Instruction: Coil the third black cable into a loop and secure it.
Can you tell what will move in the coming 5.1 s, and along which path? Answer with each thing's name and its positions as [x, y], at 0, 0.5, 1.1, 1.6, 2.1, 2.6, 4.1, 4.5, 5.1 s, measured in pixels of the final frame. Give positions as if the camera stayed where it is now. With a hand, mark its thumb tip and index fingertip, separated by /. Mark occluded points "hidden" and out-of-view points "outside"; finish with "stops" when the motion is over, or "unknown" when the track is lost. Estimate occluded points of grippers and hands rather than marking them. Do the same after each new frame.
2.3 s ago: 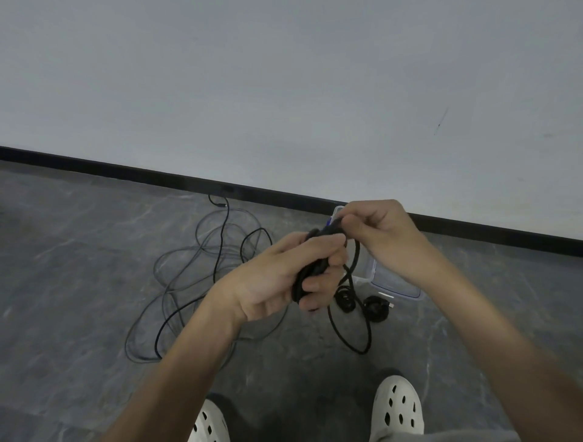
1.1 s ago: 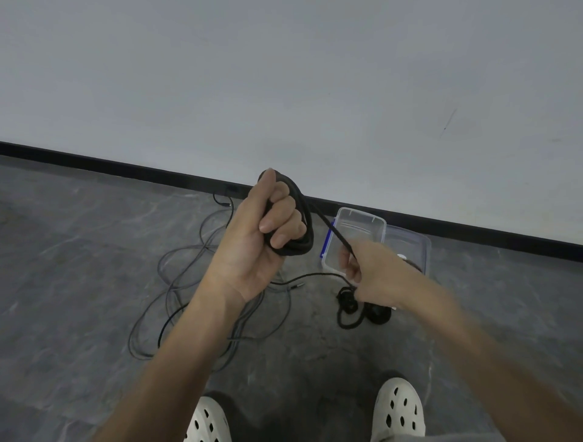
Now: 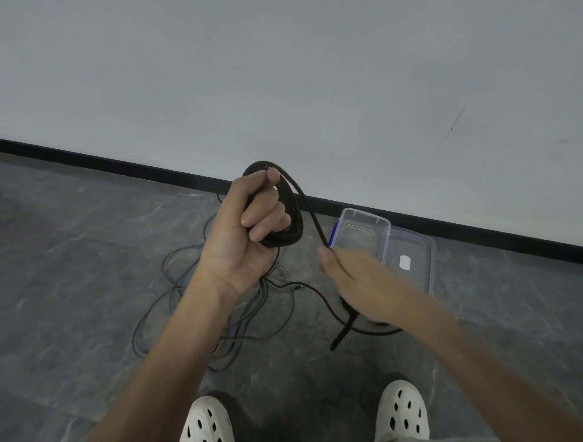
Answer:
long black cable: [291, 223] [300, 231] [293, 223] [258, 219] [303, 233] [318, 247] [324, 239] [328, 232] [294, 219]
left hand: [268, 174]/[278, 180] [277, 173]/[290, 197] [259, 167]/[260, 197] [243, 159]/[261, 194] [329, 233]/[307, 270] [347, 263]/[319, 280] [354, 252]/[319, 270] [315, 197]/[295, 228] [255, 171]/[251, 198]
right hand: [315, 246]/[323, 276] [316, 248]/[319, 284] [326, 246]/[333, 278] [316, 303]/[310, 295] [319, 277]/[327, 273] [358, 248]/[341, 248] [360, 196]/[361, 201] [331, 201]/[311, 217] [310, 232]/[288, 215]

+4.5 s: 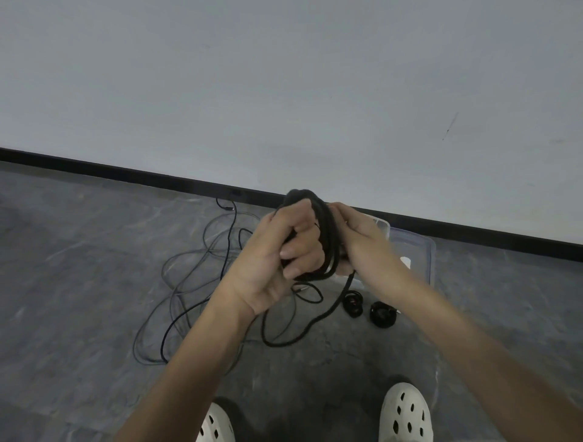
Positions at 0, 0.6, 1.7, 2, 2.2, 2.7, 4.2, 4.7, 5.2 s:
long black cable: [326, 237] [292, 224] [235, 194] [303, 258] [312, 245] [285, 254] [266, 229] [267, 205] [319, 245]
left hand: [312, 202]/[292, 234] [251, 177]/[248, 204] [265, 176]/[268, 222] [317, 202]/[312, 262] [349, 230]/[325, 276] [292, 202]/[290, 227] [253, 177]/[263, 195] [285, 191]/[298, 231] [354, 277]/[326, 284]
right hand: [329, 205]/[309, 221] [308, 237]/[286, 220] [305, 256]/[292, 265] [318, 235]/[313, 241] [324, 243]/[331, 242] [343, 278]/[341, 272] [394, 240]/[386, 235] [378, 254]/[374, 251] [363, 236]/[363, 230]

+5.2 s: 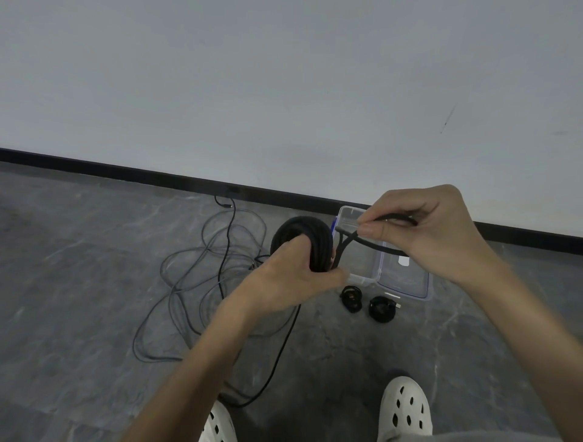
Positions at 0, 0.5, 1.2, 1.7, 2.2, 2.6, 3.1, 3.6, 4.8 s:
long black cable: [314, 239] [297, 222] [298, 224] [336, 240] [320, 220] [309, 216] [311, 213] [263, 194] [310, 260]
left hand: [350, 271]/[322, 278] [321, 230]/[309, 262] [324, 227]/[310, 262] [366, 255]/[333, 283] [346, 229]/[318, 262] [335, 225]/[300, 266] [335, 222]/[298, 253] [288, 186]/[276, 227] [329, 209]/[318, 268]
right hand: [358, 229]/[358, 224] [370, 189]/[333, 192] [358, 199]/[353, 183] [371, 173]/[357, 165] [333, 215]/[319, 216] [325, 245]/[317, 253] [322, 253]/[317, 261] [272, 264]/[269, 280] [317, 263]/[318, 274]

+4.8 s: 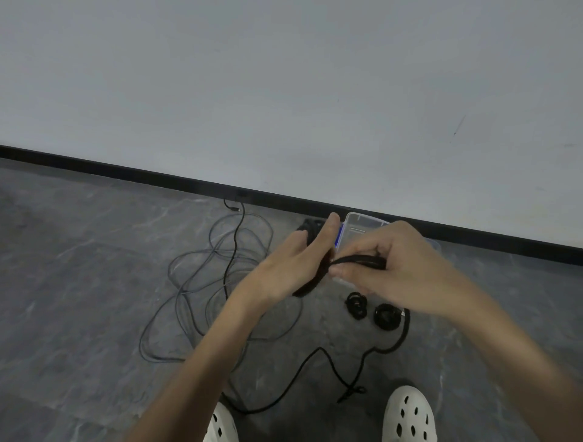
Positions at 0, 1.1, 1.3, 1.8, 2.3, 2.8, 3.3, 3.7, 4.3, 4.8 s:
long black cable: [321, 266] [341, 243] [323, 225] [267, 214] [243, 189] [301, 224] [342, 269] [344, 259] [343, 226] [327, 229]
left hand: [341, 217]/[328, 274] [336, 218]/[323, 248] [299, 186]/[290, 216] [250, 163]/[263, 189] [272, 172]/[284, 195] [340, 228]/[314, 262] [380, 309]/[349, 305] [376, 257]/[348, 296] [347, 230]/[333, 254] [319, 204]/[313, 230]
right hand: [328, 270]/[329, 280] [339, 227]/[318, 240] [323, 246]/[311, 267] [305, 289]/[307, 300] [302, 264]/[309, 280] [325, 271]/[306, 276] [349, 269]/[349, 264] [361, 244]/[354, 236] [355, 229]/[338, 231] [340, 252]/[329, 251]

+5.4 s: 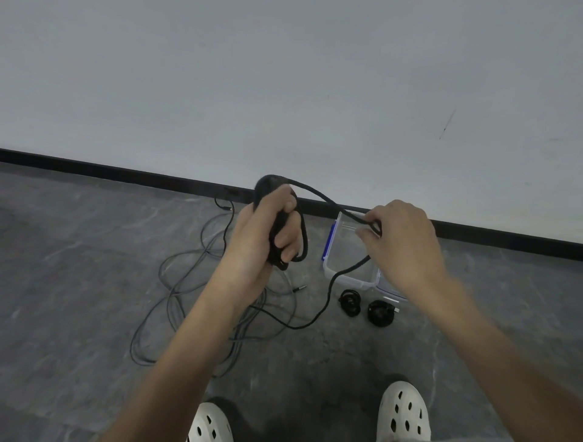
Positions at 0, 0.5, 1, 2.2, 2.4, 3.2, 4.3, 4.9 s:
long black cable: [278, 223] [273, 230] [231, 195] [270, 207] [258, 200] [277, 207] [322, 236] [322, 237]
left hand: [290, 189]/[287, 215] [244, 166]/[255, 189] [258, 177]/[275, 200] [311, 235]/[273, 243] [304, 208]/[276, 225] [314, 227]/[289, 243] [350, 250]/[348, 264] [329, 222]/[301, 256]
right hand: [362, 222]/[366, 216] [323, 266]/[317, 265] [320, 270]/[292, 259] [342, 259]/[309, 229] [363, 269]/[340, 258] [314, 229]/[312, 240] [344, 206]/[321, 193] [332, 212]/[313, 196]

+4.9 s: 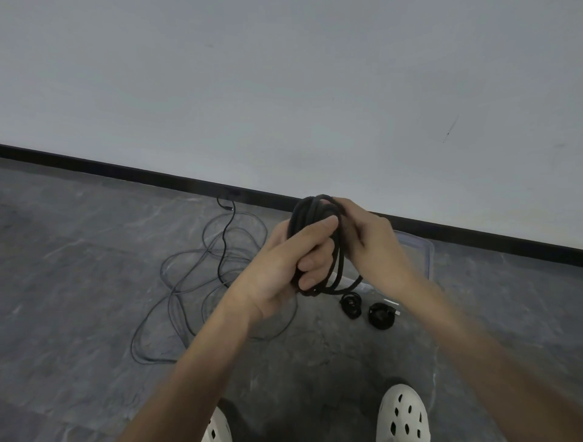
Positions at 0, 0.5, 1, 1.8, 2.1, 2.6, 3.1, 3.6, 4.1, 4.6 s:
long black cable: [328, 239] [316, 227] [271, 227] [244, 214] [220, 204] [283, 221] [337, 256] [325, 237] [311, 230] [262, 215]
left hand: [336, 223]/[308, 257] [285, 184]/[277, 208] [240, 171]/[241, 194] [220, 160]/[230, 191] [241, 171]/[256, 217] [314, 203]/[296, 256] [368, 264]/[343, 297] [330, 216]/[320, 240] [297, 185]/[293, 206] [264, 170]/[264, 196]
right hand: [337, 213]/[319, 197] [316, 245]/[316, 220] [297, 258]/[289, 253] [282, 278]/[275, 262] [283, 287]/[290, 296] [331, 269]/[314, 271] [356, 233]/[358, 225] [339, 223]/[319, 221] [321, 251]/[301, 244] [293, 304]/[286, 278]

